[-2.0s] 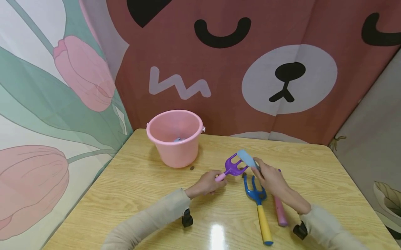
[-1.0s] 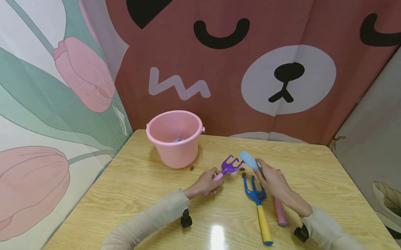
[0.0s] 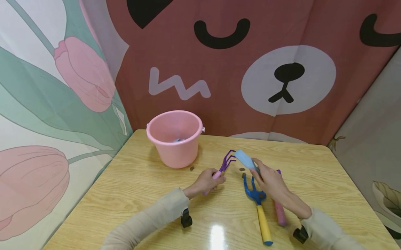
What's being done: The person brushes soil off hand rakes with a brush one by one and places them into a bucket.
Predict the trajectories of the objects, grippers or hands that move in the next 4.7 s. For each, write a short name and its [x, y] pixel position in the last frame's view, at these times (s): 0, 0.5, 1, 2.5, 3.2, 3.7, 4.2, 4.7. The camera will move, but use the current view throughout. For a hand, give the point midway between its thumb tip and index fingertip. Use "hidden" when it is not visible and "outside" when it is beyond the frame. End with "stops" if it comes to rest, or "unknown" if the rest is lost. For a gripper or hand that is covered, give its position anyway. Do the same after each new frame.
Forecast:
purple hand rake with pink handle: [221, 172] [222, 172] [224, 173] [220, 167] [216, 157] [214, 149] [210, 142] [199, 131]
light blue brush: [249, 162] [245, 163] [240, 168] [248, 163] [250, 166] [252, 167] stops
left hand: [225, 178] [227, 178] [229, 178] [224, 173] [220, 163] [218, 155] [215, 143] [202, 137]
right hand: [253, 165] [250, 166] [244, 169] [253, 166] [254, 169] [257, 170] stops

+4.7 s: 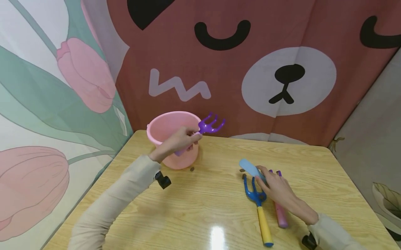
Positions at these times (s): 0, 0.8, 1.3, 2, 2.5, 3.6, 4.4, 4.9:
purple hand rake with pink handle: [199, 133] [179, 129] [177, 131] [178, 132] [179, 133] [181, 141] stops
left hand: [202, 139] [180, 135] [177, 137] [180, 134] [180, 133] [181, 135] [186, 127] [190, 125]

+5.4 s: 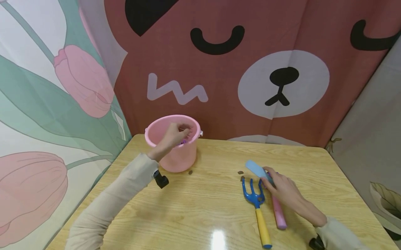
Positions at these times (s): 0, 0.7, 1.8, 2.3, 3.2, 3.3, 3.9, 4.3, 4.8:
light blue brush: [259, 171] [262, 171] [270, 168] stops
left hand: [193, 129] [207, 140] [222, 163] [232, 176] [249, 207] [250, 209] [259, 213] [262, 218] [262, 218]
right hand: [264, 174] [266, 173] [274, 170] stops

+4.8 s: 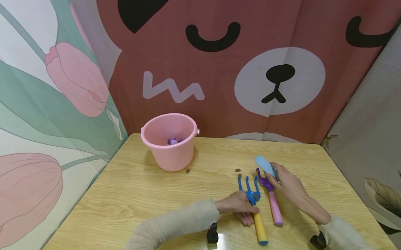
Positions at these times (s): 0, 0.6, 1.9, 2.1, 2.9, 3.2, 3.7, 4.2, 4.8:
blue hand rake with yellow handle: [255, 208] [248, 206] [233, 198] [232, 196] [227, 187] [226, 183] [226, 179] stops
light blue brush: [267, 167] [265, 167] [261, 168] [260, 168] [258, 169] [255, 169] [248, 167] [248, 172] [246, 173]
left hand: [259, 216] [252, 213] [237, 205] [235, 202] [234, 190] [233, 182] [234, 180] [231, 176] [231, 174]
right hand: [271, 169] [270, 170] [266, 169] [265, 169] [261, 170] [258, 170] [251, 170] [251, 174] [249, 175]

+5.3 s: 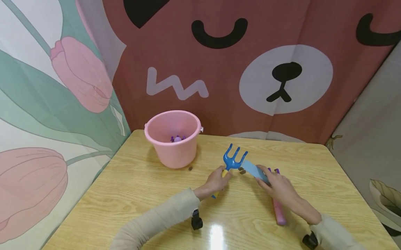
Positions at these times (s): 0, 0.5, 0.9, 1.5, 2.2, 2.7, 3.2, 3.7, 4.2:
blue hand rake with yellow handle: [225, 172] [224, 173] [224, 173] [226, 173] [224, 175] [224, 176] [228, 179] stops
light blue brush: [254, 171] [255, 172] [256, 173] [256, 173] [254, 173] [256, 168] [243, 165] [251, 163] [245, 168]
left hand: [230, 169] [230, 174] [230, 174] [234, 174] [233, 176] [232, 176] [236, 181] stops
right hand: [258, 174] [259, 174] [259, 175] [260, 176] [259, 176] [260, 172] [249, 169] [255, 167] [252, 171]

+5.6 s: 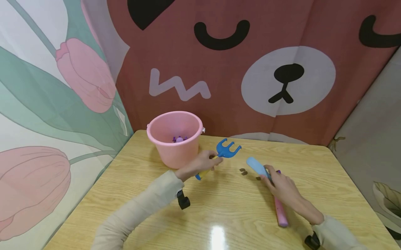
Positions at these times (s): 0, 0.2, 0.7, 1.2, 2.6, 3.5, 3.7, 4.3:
blue hand rake with yellow handle: [217, 158] [216, 156] [212, 147] [201, 138] [179, 128] [175, 131] [175, 133] [175, 137]
left hand: [223, 163] [224, 159] [219, 149] [207, 140] [183, 131] [177, 131] [178, 133] [179, 134]

